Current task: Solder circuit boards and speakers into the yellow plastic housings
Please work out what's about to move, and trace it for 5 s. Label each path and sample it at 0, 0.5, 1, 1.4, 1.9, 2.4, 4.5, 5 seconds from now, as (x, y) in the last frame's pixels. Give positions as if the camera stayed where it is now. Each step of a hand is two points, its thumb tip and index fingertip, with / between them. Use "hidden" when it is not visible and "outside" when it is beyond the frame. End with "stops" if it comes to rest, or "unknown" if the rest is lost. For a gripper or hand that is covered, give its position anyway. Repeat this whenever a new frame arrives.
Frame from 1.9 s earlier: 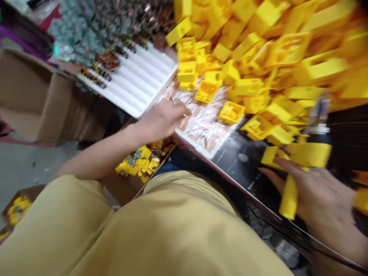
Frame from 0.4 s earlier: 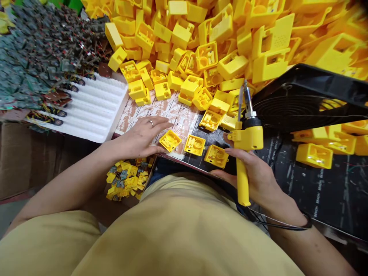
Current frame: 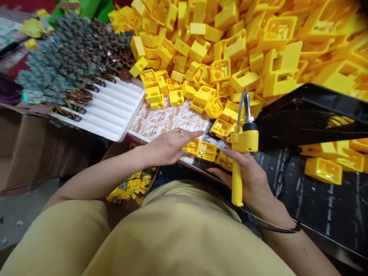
yellow soldering gun: (244, 142) (241, 141) (241, 143) (242, 143) (264, 133) (253, 119) (236, 174) (254, 170)
yellow plastic housing: (207, 151) (217, 155) (217, 154) (216, 154) (220, 154) stops
yellow plastic housing: (225, 160) hidden hidden hidden (242, 162) stops
small circuit board with speaker: hidden hidden hidden hidden (172, 98) (212, 151) hidden hidden
left hand: (188, 153)/(201, 133) (151, 83)/(144, 67) (191, 91)/(192, 79) (141, 76)/(138, 71) (170, 92)/(169, 85) (198, 142)/(204, 133) (190, 147)/(187, 148) (191, 147)/(188, 149)
right hand: (212, 166)/(220, 150) (216, 162)/(222, 149) (217, 159)/(223, 144) (216, 158)/(223, 144) (217, 159)/(234, 144) (220, 149)/(238, 135) (243, 189)/(254, 191) (257, 189)/(282, 166)

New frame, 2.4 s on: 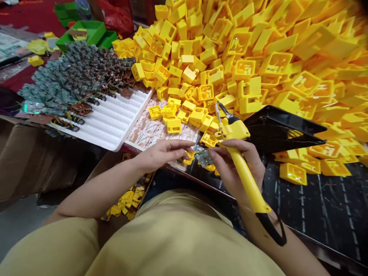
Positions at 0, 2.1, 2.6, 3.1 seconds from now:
yellow soldering gun: (233, 133) (224, 179) (238, 174) (237, 180)
left hand: (191, 150)/(196, 143) (184, 156)/(181, 157) stops
right hand: (210, 156)/(223, 145) (230, 192)/(239, 192) (242, 192)/(256, 169) (240, 196)/(244, 187)

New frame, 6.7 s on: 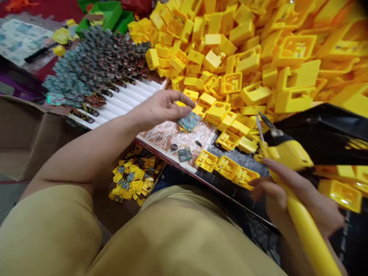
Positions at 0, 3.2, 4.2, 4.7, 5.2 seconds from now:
yellow soldering gun: (286, 157) (284, 199) (287, 178) (288, 169) (260, 162)
yellow plastic housing: (206, 161) hidden hidden (211, 160) (145, 175)
yellow plastic housing: (246, 178) (246, 178) (246, 178) (246, 178) (233, 174)
left hand: (194, 108)/(192, 110) (217, 160)/(210, 159) (214, 156)/(208, 155) (220, 156)/(218, 144) (186, 149)/(187, 135)
right hand: (260, 180)/(266, 162) (279, 218)/(316, 200) unknown

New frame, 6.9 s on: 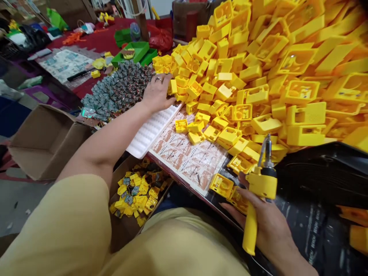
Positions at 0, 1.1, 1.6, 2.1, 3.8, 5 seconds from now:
yellow soldering gun: (261, 186) (257, 181) (259, 181) (263, 184) (285, 237) (310, 232)
yellow plastic housing: (240, 199) (238, 195) (240, 195) (240, 197) (256, 205) (256, 205)
small circuit board with speaker: hidden hidden hidden (172, 80) hidden (213, 184)
left hand: (177, 101)/(173, 79) (205, 128)/(213, 115) (176, 100)/(178, 94) (178, 86)/(173, 86) (216, 179)/(215, 180) (223, 172)/(221, 170)
right hand: (229, 202)/(234, 190) (231, 195)/(234, 184) (232, 195)/(237, 184) (228, 196)/(235, 186) (291, 257)/(306, 251) (306, 249)/(347, 237)

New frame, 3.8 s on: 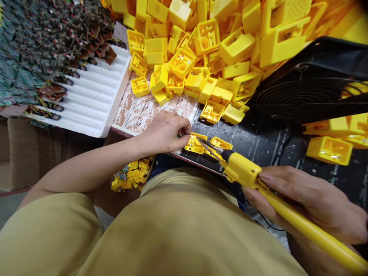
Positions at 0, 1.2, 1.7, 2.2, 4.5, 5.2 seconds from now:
yellow soldering gun: (242, 169) (266, 157) (261, 159) (280, 141) (307, 146) (257, 137)
left hand: (185, 136)/(185, 138) (189, 126)/(189, 126) (189, 127)/(190, 127) (185, 133)/(186, 134) (186, 141)/(184, 143) (195, 151)/(208, 132)
right hand: (248, 184)/(258, 176) (263, 173)/(298, 152) (262, 172)/(294, 153) (251, 180)/(259, 153) (252, 175)/(259, 152) (216, 165)/(226, 152)

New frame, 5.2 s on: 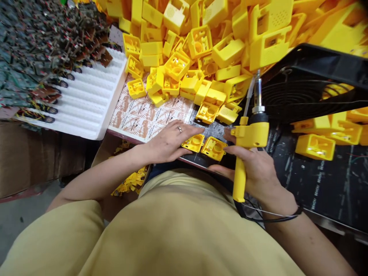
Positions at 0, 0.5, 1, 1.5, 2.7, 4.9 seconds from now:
yellow soldering gun: (251, 136) (246, 133) (248, 133) (238, 129) (218, 126) (236, 172)
yellow plastic housing: (214, 148) (211, 147) (212, 147) (212, 147) (205, 153) (217, 148)
yellow plastic housing: (207, 113) (208, 111) (192, 143) (192, 143) (192, 144) (195, 140)
left hand: (193, 151)/(204, 132) (198, 122)/(197, 117) (156, 96)/(158, 91) (74, 35)/(73, 42) (153, 133)/(162, 128) (183, 139)/(180, 143)
right hand: (213, 164)/(222, 150) (211, 158)/(217, 145) (212, 154)/(217, 139) (204, 153)/(209, 139) (195, 155)/(193, 142) (244, 187)/(250, 184)

